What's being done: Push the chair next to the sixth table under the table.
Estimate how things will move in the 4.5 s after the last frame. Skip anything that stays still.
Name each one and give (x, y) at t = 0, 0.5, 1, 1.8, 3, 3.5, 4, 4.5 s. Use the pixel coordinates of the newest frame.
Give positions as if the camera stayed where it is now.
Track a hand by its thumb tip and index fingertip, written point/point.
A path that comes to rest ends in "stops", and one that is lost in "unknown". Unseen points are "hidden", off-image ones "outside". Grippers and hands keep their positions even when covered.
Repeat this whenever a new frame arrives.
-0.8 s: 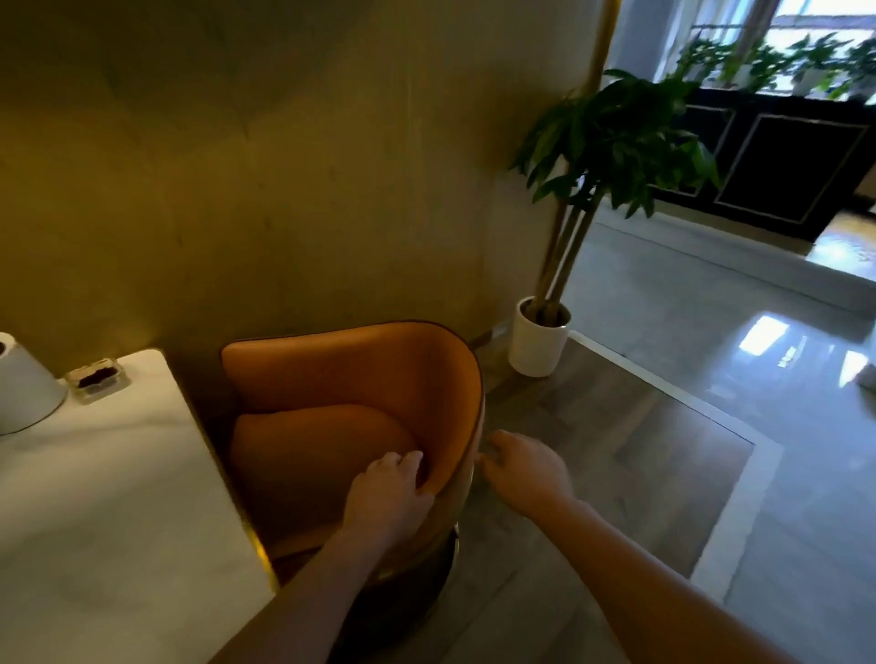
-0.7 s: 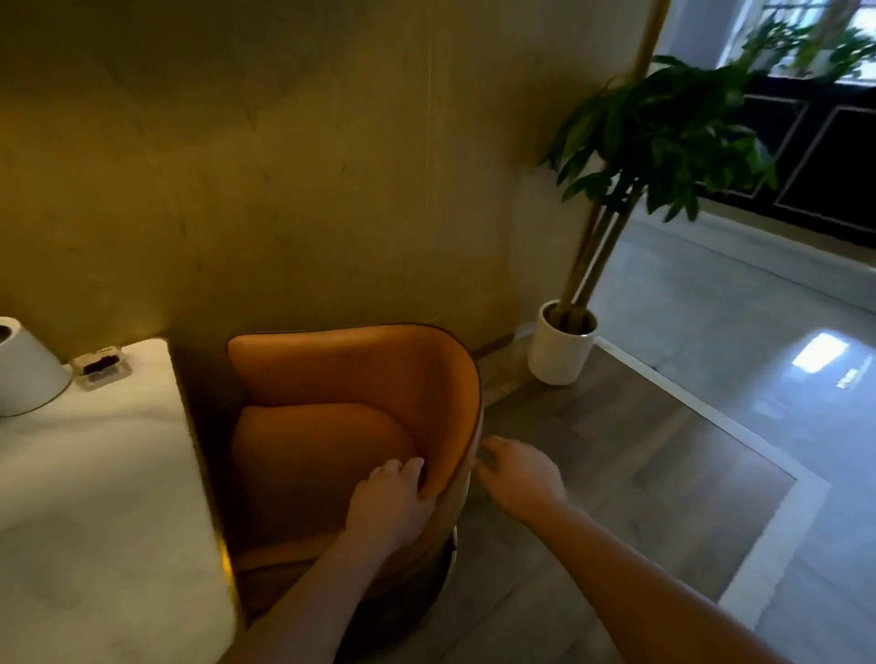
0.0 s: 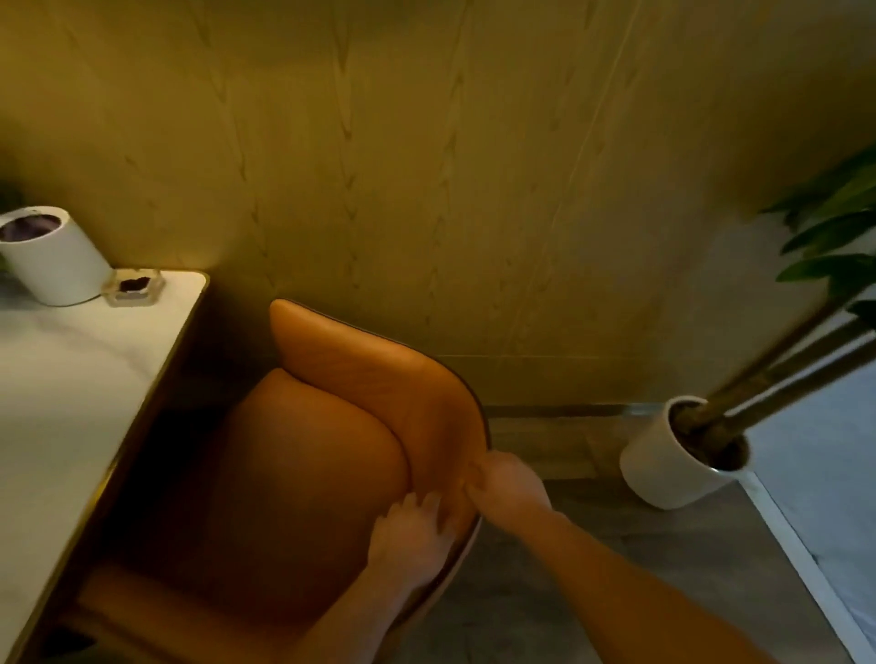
orange leather armchair: (308, 493) (359, 469) (394, 472) (428, 448) (404, 427) (404, 415) (393, 401) (393, 386)
left hand: (451, 514)/(436, 496) (439, 493)/(417, 506) (423, 520)/(401, 533) (455, 491)/(444, 505) (435, 442)/(416, 454) (434, 438)/(400, 451) (427, 412)/(403, 426) (421, 408)/(386, 416)
right hand: (466, 476)/(466, 480) (444, 459)/(447, 461) (448, 458)/(466, 462) (470, 425)/(462, 427) (432, 373)/(421, 374) (437, 366)/(423, 369) (415, 348)/(405, 351) (411, 348)/(411, 353)

